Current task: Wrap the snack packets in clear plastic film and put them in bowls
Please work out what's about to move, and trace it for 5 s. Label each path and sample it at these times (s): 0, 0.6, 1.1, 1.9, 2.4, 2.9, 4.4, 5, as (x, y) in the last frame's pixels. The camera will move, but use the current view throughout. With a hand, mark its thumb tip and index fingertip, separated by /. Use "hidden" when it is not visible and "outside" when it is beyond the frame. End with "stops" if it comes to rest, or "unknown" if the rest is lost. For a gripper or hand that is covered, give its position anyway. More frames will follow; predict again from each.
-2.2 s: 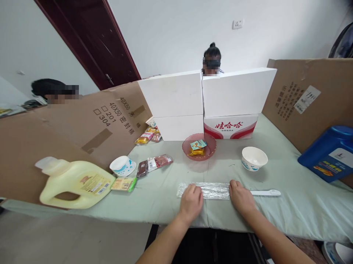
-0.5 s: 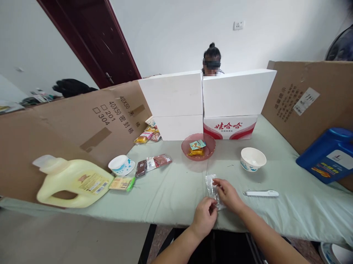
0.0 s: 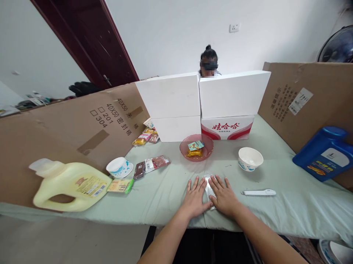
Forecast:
clear plastic film: (209, 191) (211, 190) (207, 187) (212, 185) (241, 157) hidden hidden hidden
clear plastic film: (161, 161) (161, 161) (161, 161) (161, 161) (161, 161) (161, 161) (206, 190) (197, 189)
reddish-brown snack packet: (160, 161) (160, 161) (160, 161) (160, 161) (160, 161) (160, 161) (205, 193) (204, 192)
white utility knife: (259, 192) (259, 192) (259, 192) (259, 192) (259, 192) (259, 192) (231, 197) (253, 197)
left hand: (212, 204)/(209, 182) (213, 215)/(213, 198) (204, 201)/(205, 183) (207, 192)/(211, 189) (206, 192)/(208, 188) (196, 185)/(198, 179) (204, 194)/(200, 185) (181, 194)/(183, 190)
right hand: (211, 196)/(208, 180) (221, 205)/(216, 204) (211, 180)/(211, 182) (217, 181)/(215, 178) (244, 160)/(241, 160) unknown

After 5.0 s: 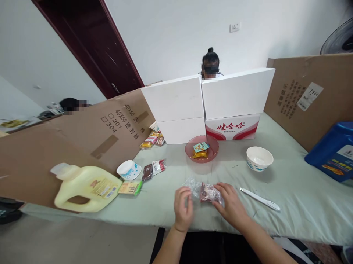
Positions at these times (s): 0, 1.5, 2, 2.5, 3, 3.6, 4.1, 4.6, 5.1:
clear plastic film: (203, 191) (221, 213) (221, 210) (217, 206) (217, 207) (219, 211) (217, 210) (208, 209) (214, 210)
reddish-brown snack packet: (211, 193) (220, 200) (215, 195) (207, 153) stops
left hand: (188, 195)/(189, 192) (208, 210)/(216, 198) (206, 190)/(210, 190) (210, 181)/(212, 178) (201, 217)/(202, 201) (193, 224)/(197, 229) (198, 228)/(201, 233) (185, 208)/(188, 211) (190, 202)/(190, 202)
right hand: (216, 200)/(214, 187) (234, 211)/(228, 197) (223, 202)/(224, 183) (223, 203)/(224, 184) (230, 228)/(223, 201) (243, 217)/(237, 219) (233, 212)/(230, 217) (231, 204)/(229, 210) (241, 199)/(240, 192)

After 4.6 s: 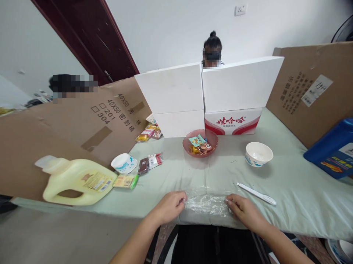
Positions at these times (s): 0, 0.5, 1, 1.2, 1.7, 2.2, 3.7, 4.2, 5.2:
clear plastic film: (206, 205) (211, 204) (218, 203) (218, 203) (204, 202) (210, 205) (211, 197) (211, 198) (215, 198)
left hand: (182, 202)/(185, 206) (187, 196)/(187, 196) (218, 216)/(219, 196) (220, 222)/(221, 197) (189, 205)/(188, 187) (186, 219)/(193, 215) (202, 197)/(203, 187) (196, 205)/(191, 188) (216, 220)/(225, 213)
right hand: (229, 199)/(226, 205) (238, 194)/(237, 187) (240, 193)/(238, 185) (233, 199)/(229, 191) (222, 212)/(219, 190) (239, 230)/(229, 215) (225, 205)/(221, 193) (232, 224)/(234, 199) (219, 189)/(216, 191)

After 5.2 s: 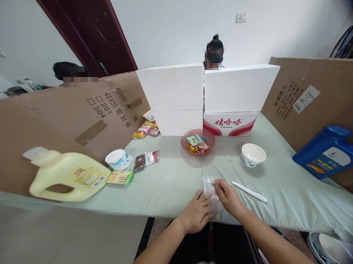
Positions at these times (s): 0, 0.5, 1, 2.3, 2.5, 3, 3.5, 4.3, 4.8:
left hand: (212, 216)/(220, 209) (207, 211)/(213, 208) (208, 193)/(211, 191) (210, 194)/(215, 185) (210, 194)/(215, 185) (210, 199)/(215, 190) (209, 199)/(214, 191) (206, 190)/(207, 187) (205, 192)/(207, 189)
right hand: (215, 187)/(212, 188) (211, 180)/(210, 180) (213, 183)/(213, 180) (222, 217)/(217, 214) (219, 210)/(212, 205) (216, 219)/(209, 215) (213, 202)/(206, 201) (210, 185)/(209, 186) (213, 181)/(213, 183)

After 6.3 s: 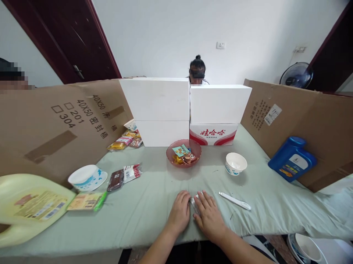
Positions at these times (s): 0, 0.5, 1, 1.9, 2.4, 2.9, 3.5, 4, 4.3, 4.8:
clear plastic film: (193, 202) (227, 162) hidden hidden hidden hidden hidden hidden hidden hidden
white utility knife: (235, 200) (235, 200) (235, 200) (235, 200) (235, 200) (226, 198) (228, 201) (221, 200) (207, 208) (200, 207)
red and white snack packet: (132, 172) (132, 172) (132, 172) (132, 172) (132, 172) (140, 174) (196, 208) stops
clear plastic film: (131, 172) (131, 172) (131, 172) (131, 172) (131, 172) (138, 176) (196, 206) stops
left hand: (187, 203)/(193, 198) (188, 204)/(193, 203) (188, 206)/(193, 203) (189, 207)/(194, 203) (166, 192)/(169, 184) (146, 168)/(145, 166) (187, 216)/(198, 206) (191, 218)/(190, 207) (193, 215)/(195, 203) (195, 215)/(199, 210)
right hand: (196, 214)/(193, 198) (230, 166)/(225, 163) (228, 167)/(230, 167) (232, 170)/(234, 168) (225, 196)/(221, 188) (231, 219)/(226, 205) (232, 214)/(229, 202) (224, 201)/(220, 197) (210, 208)/(204, 202) (205, 208)/(198, 201)

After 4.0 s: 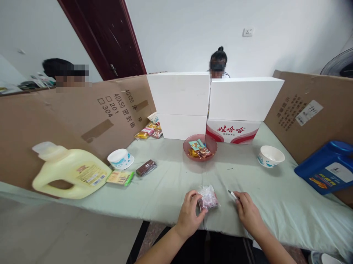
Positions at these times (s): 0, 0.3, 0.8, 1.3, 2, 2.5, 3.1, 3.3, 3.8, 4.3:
white utility knife: (235, 198) (219, 202) (213, 200) (242, 205) (260, 213) stops
clear plastic film: (208, 197) (212, 197) (210, 197) (212, 200) (215, 200) (205, 200) (213, 204) (212, 206) (207, 212) (207, 210)
left hand: (202, 209)/(202, 198) (205, 206)/(208, 195) (207, 207)/(211, 202) (204, 207)/(206, 197) (206, 204)/(202, 187) (180, 198)/(180, 191) (206, 196)/(208, 188) (200, 204)/(206, 201) (203, 199)/(205, 188) (207, 207)/(214, 194)
right hand: (237, 199)/(233, 195) (222, 203)/(216, 197) (217, 202)/(210, 195) (246, 206)/(240, 201) (235, 201)/(232, 193) (216, 229)/(208, 227) (225, 193)/(217, 188) (228, 197)/(221, 190) (209, 212)/(207, 187) (211, 218)/(214, 187)

